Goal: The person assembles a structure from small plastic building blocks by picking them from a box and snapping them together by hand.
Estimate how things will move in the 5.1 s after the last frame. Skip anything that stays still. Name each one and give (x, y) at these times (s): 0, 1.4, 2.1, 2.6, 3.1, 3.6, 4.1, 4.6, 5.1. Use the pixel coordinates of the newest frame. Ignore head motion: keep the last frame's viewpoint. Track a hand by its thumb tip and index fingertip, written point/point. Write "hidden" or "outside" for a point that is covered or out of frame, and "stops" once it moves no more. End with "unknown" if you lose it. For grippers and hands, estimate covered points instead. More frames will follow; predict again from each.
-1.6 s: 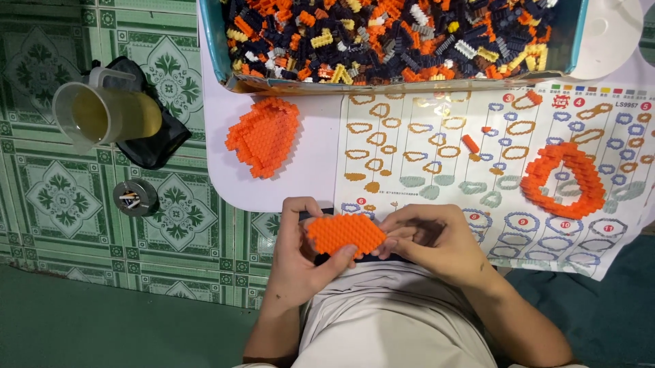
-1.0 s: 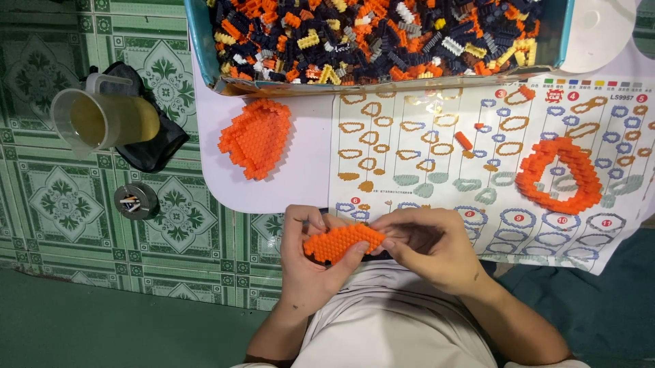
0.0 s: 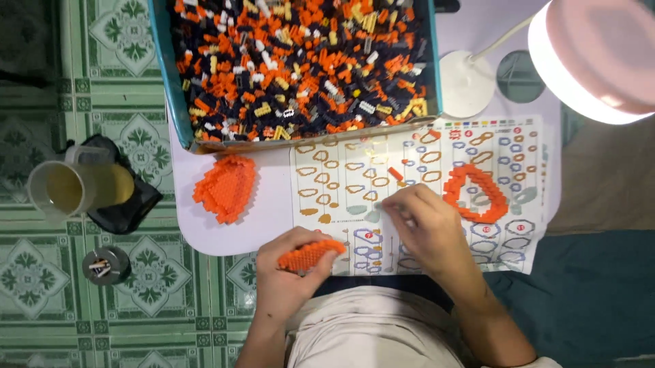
flat orange block assembly: (310, 255) (295, 238) (323, 242) (330, 237) (323, 217) (323, 213) (325, 211) (322, 211) (320, 214)
left hand: (331, 259)/(329, 244) (314, 244)/(306, 220) (345, 247)/(340, 223) (351, 239)/(340, 220) (338, 214)/(341, 206) (334, 207)/(324, 194) (331, 205)/(323, 193) (329, 205)/(321, 196) (327, 208)/(322, 198)
right hand: (390, 216)/(386, 208) (343, 107)/(338, 94) (369, 243)/(364, 229) (377, 242)/(370, 233) (372, 237)/(369, 230) (373, 240)/(369, 233) (372, 241)/(369, 234) (369, 238)/(369, 233) (370, 244)/(368, 237)

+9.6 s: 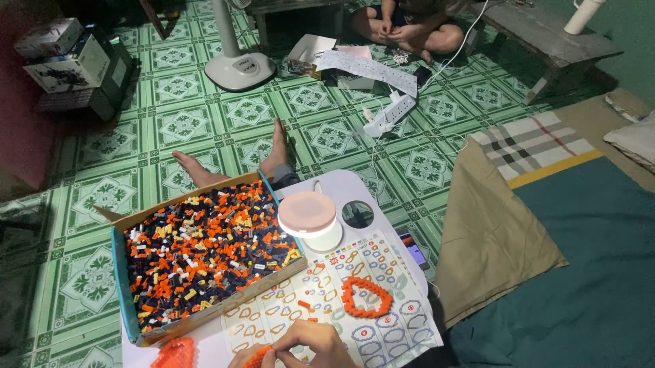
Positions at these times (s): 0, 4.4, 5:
right hand: (282, 357)/(282, 354) (279, 354)/(277, 346) (278, 350)/(272, 338)

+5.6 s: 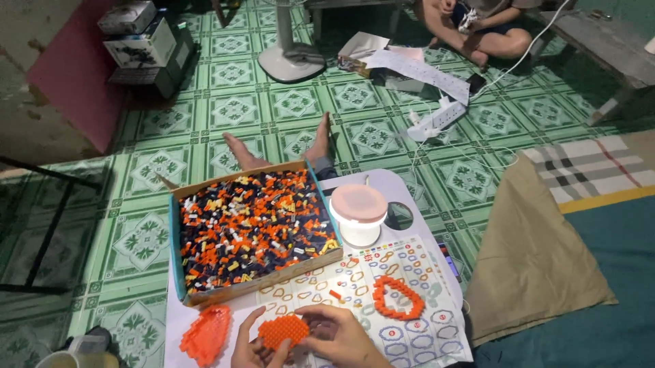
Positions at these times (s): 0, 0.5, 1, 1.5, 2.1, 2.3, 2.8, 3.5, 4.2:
flat orange block assembly: (283, 330) (289, 334) (261, 348) (259, 355) (262, 365) (263, 364) (262, 366) (286, 357) (286, 358)
small long orange brick: (335, 294) (335, 294) (335, 294) (335, 294) (335, 294) (337, 299) (338, 305) (312, 342) (308, 345)
left hand: (284, 346)/(261, 312) (279, 350)/(273, 321) (262, 358)/(252, 335) (262, 365)/(252, 342) (262, 366)/(253, 353) (262, 366)/(254, 353) (262, 366)/(254, 353) (290, 363)/(280, 342) (293, 364)/(283, 345)
right hand: (306, 346)/(297, 316) (313, 328)/(302, 322) (329, 314)/(323, 306) (326, 322)/(318, 312) (345, 301)/(342, 295) (335, 307)/(335, 297) (341, 302)/(336, 293) (319, 349)/(310, 336) (313, 352)/(305, 340)

